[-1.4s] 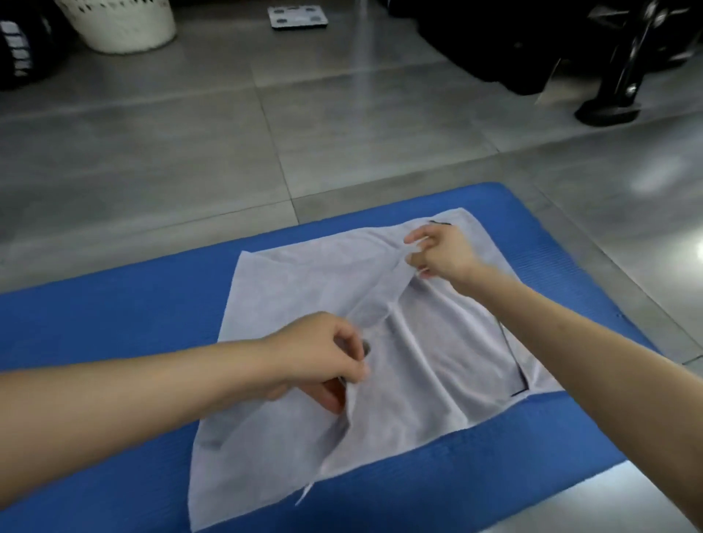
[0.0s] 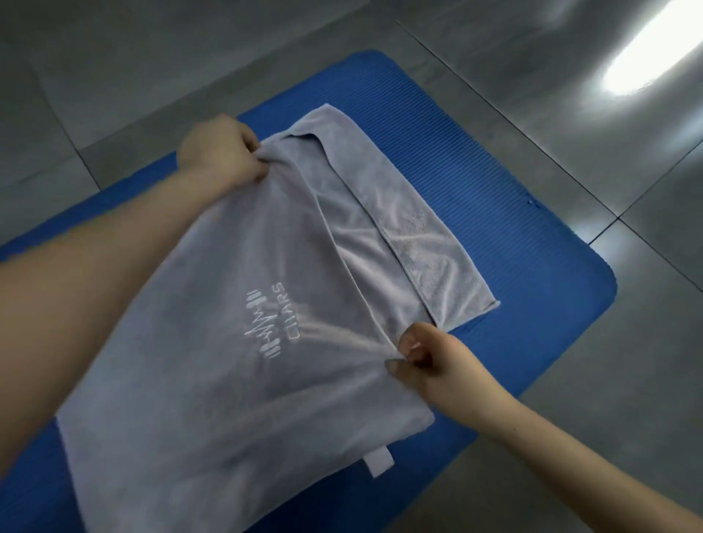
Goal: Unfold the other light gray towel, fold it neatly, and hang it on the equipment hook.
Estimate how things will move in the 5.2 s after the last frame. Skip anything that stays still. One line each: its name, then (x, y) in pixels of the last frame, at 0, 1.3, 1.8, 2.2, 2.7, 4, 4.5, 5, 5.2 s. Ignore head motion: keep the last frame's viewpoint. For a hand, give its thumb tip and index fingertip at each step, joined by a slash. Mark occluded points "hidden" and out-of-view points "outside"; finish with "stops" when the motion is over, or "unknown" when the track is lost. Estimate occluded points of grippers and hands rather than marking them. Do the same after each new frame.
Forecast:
light gray towel with white logo: (269, 330) (282, 293) (281, 305) (300, 357) (306, 373) (315, 347) (297, 333) (283, 327) (280, 323)
left hand: (259, 163)/(261, 155) (218, 463)/(189, 456) (209, 514)/(222, 490) outside (125, 362)/(124, 374) (91, 263)/(83, 264) (39, 274)/(44, 258) (325, 379)/(314, 341) (338, 391)/(318, 344)
right hand: (386, 363)/(401, 362) (487, 294)/(505, 286) (490, 294)/(497, 274) (530, 355)/(531, 346) (420, 277)/(418, 246) (361, 165)/(369, 168) (352, 125)/(366, 130) (377, 351)/(378, 309) (398, 365)/(396, 317)

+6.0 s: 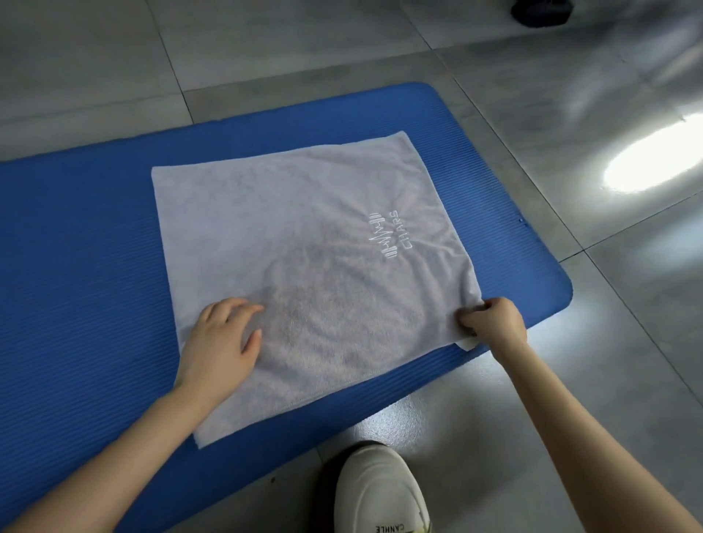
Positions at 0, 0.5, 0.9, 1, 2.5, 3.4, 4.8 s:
light gray towel with white logo: (313, 275) (264, 270) (254, 279) (250, 274) (255, 289) (143, 298) (252, 314)
left hand: (255, 332)/(255, 308) (190, 327)/(194, 321) (181, 367)/(181, 358) (192, 358)/(190, 351) (201, 387)/(176, 368) (129, 450)/(158, 381) (112, 316)/(124, 309)
right hand: (467, 320)/(475, 322) (273, 350)/(251, 323) (223, 380)/(222, 370) (218, 311)/(222, 300) (297, 209)/(295, 198) (294, 246)/(275, 254) (349, 253)/(342, 251)

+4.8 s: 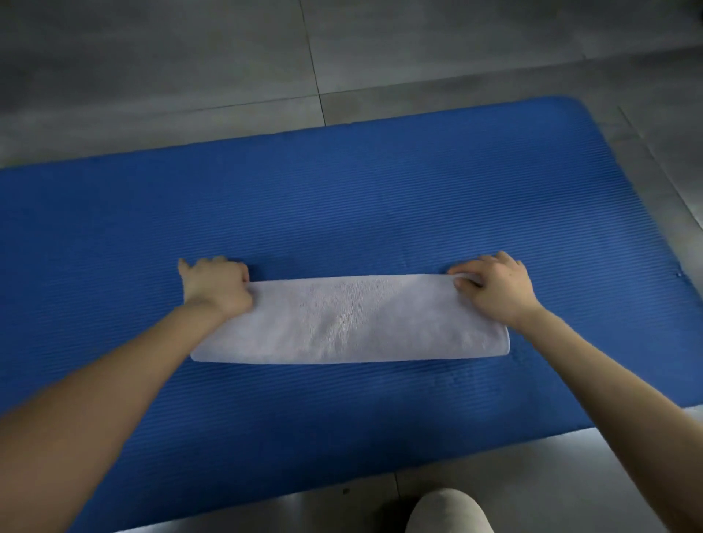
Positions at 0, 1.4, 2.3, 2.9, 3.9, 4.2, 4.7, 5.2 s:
light gray towel with white logo: (351, 319) (355, 276) (323, 249) (319, 237) (326, 169) (330, 15) hidden hidden
left hand: (236, 294)/(244, 290) (382, 215)/(364, 194) (312, 191)/(281, 127) (315, 210)/(249, 89) (305, 170)/(292, 81) (316, 85)/outside unknown
right hand: (459, 276)/(451, 272) (428, 261)/(385, 284) (356, 200)/(380, 202) (353, 197)/(410, 161) (337, 164)/(372, 104) (375, 26)/outside unknown

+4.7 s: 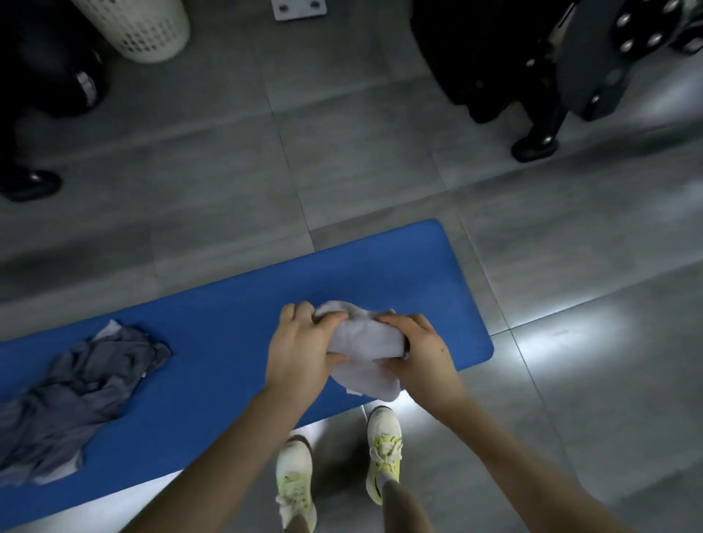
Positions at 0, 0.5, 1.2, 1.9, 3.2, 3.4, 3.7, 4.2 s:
light gray towel with white logo: (362, 346) (589, 410) outside outside outside outside outside outside
left hand: (336, 378)/(339, 329) (511, 284)/(486, 167) outside outside outside outside outside outside
right hand: (378, 349)/(372, 319) (572, 313)/(576, 239) outside outside outside outside outside outside

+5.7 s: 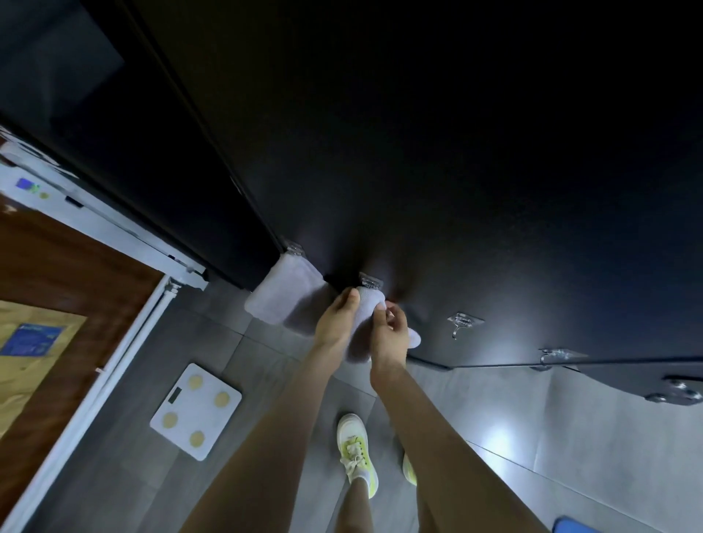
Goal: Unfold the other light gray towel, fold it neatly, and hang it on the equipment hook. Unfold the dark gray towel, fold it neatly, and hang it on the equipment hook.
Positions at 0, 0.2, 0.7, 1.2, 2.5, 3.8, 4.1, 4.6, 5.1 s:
left hand: (356, 292)/(359, 293) (353, 293)/(360, 300) (342, 301)/(347, 309) (606, 458)/(591, 455) outside unknown
right hand: (378, 302)/(376, 305) (378, 305)/(376, 309) (398, 328)/(407, 321) (591, 496)/(577, 510) outside unknown

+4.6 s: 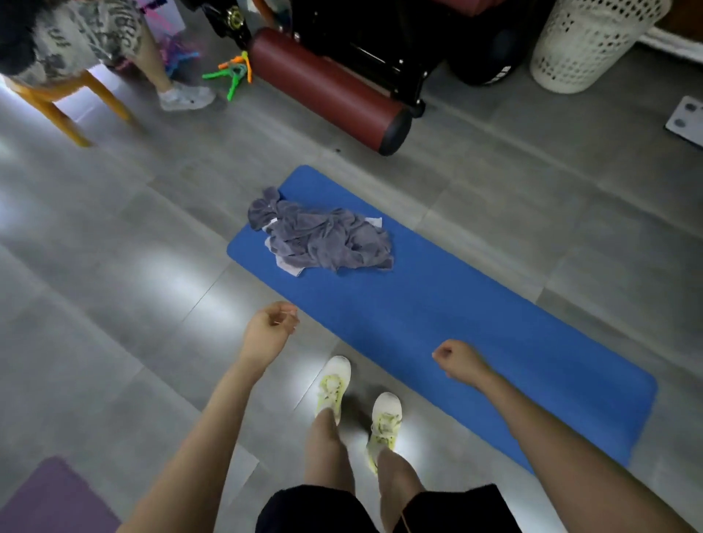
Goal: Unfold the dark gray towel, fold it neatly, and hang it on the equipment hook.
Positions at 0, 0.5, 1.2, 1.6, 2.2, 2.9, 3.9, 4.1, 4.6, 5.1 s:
dark gray towel: (335, 238) (335, 238) (335, 238) (343, 243) (378, 281) (481, 351) (464, 353) (473, 350) (523, 317) (446, 324)
left hand: (290, 315)/(298, 310) (322, 258)/(323, 256) (330, 255)/(342, 240) (339, 251)/(341, 248) (404, 275)/(407, 264) (516, 331)/(514, 326) (456, 308)/(457, 312) (463, 288)/(462, 292) (478, 245)/(477, 247) (391, 301)/(394, 305)
right hand: (436, 354)/(440, 365) (411, 307)/(409, 313) (375, 289)/(377, 289) (371, 290)/(373, 289) (410, 289)/(425, 272) (524, 348)/(525, 347) (509, 363)/(509, 358) (525, 347)/(526, 343) (592, 335)/(591, 330) (462, 368)/(460, 366)

